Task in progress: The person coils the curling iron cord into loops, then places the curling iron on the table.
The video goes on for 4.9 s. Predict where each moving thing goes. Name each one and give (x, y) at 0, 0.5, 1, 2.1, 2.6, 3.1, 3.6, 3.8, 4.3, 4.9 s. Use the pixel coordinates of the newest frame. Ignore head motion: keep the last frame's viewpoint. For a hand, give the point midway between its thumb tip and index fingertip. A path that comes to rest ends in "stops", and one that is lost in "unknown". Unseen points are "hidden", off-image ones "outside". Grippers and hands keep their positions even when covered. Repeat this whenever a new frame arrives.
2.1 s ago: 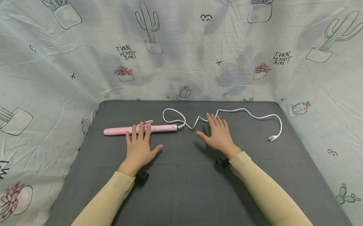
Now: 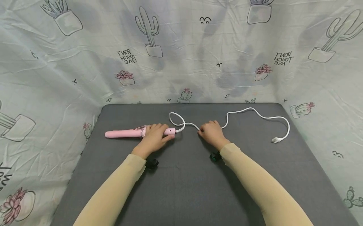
pink curling iron: (141, 133) (135, 128) (136, 128) (137, 130) (138, 130) (138, 129) (140, 130) (140, 130) (144, 131) (151, 129)
white power cord with plug: (226, 123) (237, 122) (239, 121) (235, 121) (234, 120) (234, 126) (258, 135) (265, 135) (267, 135) (255, 133)
left hand: (170, 134) (162, 124) (162, 126) (164, 130) (164, 130) (162, 128) (158, 127) (159, 129) (157, 131) (167, 121)
right hand: (198, 132) (217, 133) (222, 134) (179, 123) (172, 124) (183, 124) (207, 130) (215, 133) (221, 129) (207, 133)

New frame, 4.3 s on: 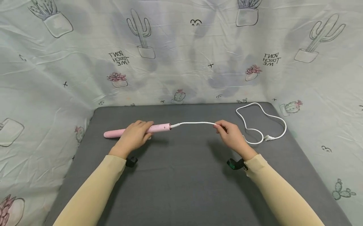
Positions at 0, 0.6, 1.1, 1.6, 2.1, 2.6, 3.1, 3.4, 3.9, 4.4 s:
pink curling iron: (137, 131) (145, 129) (149, 128) (148, 130) (156, 133) (154, 133) (147, 130) (138, 130) (137, 135) (144, 139)
white power cord with plug: (256, 132) (246, 130) (236, 127) (229, 122) (228, 124) (227, 129) (223, 132) (226, 129) (226, 132) (230, 131)
left hand: (150, 130) (160, 120) (167, 119) (168, 129) (171, 138) (169, 133) (163, 123) (155, 120) (158, 132) (163, 142)
right hand: (213, 127) (199, 132) (188, 139) (185, 134) (187, 131) (186, 129) (180, 130) (183, 136) (184, 132) (184, 125)

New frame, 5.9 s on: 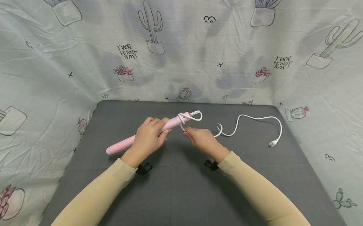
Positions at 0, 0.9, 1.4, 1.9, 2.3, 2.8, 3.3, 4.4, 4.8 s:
pink curling iron: (149, 134) (141, 138) (149, 145) (156, 146) (152, 141) (146, 136) (140, 134) (147, 144) (153, 149)
white power cord with plug: (222, 132) (231, 135) (232, 124) (231, 128) (231, 140) (228, 148) (224, 147) (229, 127) (223, 133)
left hand: (168, 127) (163, 131) (171, 145) (174, 149) (169, 140) (163, 131) (156, 122) (169, 143) (175, 150)
right hand: (184, 135) (192, 137) (190, 129) (189, 129) (185, 133) (181, 134) (184, 136) (192, 136) (188, 131)

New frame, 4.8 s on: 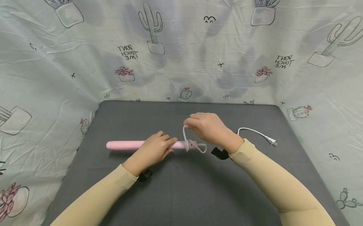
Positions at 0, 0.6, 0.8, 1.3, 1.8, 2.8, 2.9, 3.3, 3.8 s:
pink curling iron: (151, 145) (152, 147) (152, 148) (149, 143) (155, 146) (152, 140) (152, 140) (149, 135) (143, 132)
white power cord with plug: (218, 131) (204, 142) (202, 143) (201, 139) (197, 148) (191, 128) (191, 128) (185, 132) (186, 135)
left hand: (173, 147) (175, 148) (174, 148) (170, 143) (174, 150) (166, 134) (167, 134) (164, 128) (157, 122)
right hand: (184, 129) (176, 131) (176, 130) (185, 121) (188, 123) (188, 135) (188, 135) (185, 139) (188, 142)

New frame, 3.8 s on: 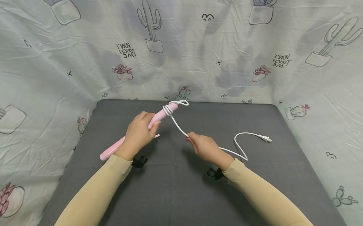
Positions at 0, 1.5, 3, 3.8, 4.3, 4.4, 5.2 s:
pink curling iron: (141, 131) (141, 132) (152, 143) (145, 134) (141, 135) (140, 135) (140, 139)
white power cord with plug: (184, 133) (175, 139) (186, 140) (175, 127) (172, 128) (172, 128) (178, 132)
left hand: (155, 120) (152, 123) (171, 145) (159, 126) (156, 126) (155, 125) (160, 136)
right hand: (186, 141) (179, 141) (185, 121) (176, 140) (178, 143) (179, 143) (188, 133)

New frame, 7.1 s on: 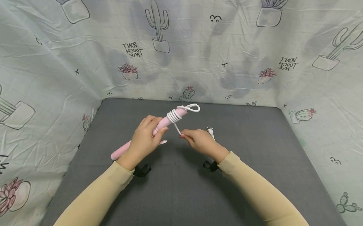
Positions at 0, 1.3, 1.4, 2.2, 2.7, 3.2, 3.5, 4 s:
pink curling iron: (150, 133) (149, 141) (150, 142) (162, 146) (159, 138) (156, 135) (154, 135) (149, 135)
white power cord with plug: (176, 117) (184, 131) (186, 133) (193, 146) (187, 130) (180, 119) (178, 117) (172, 116)
left hand: (163, 126) (168, 136) (171, 139) (179, 149) (175, 137) (169, 128) (168, 126) (161, 124)
right hand: (179, 139) (189, 136) (190, 132) (194, 130) (189, 134) (182, 136) (183, 138) (188, 141)

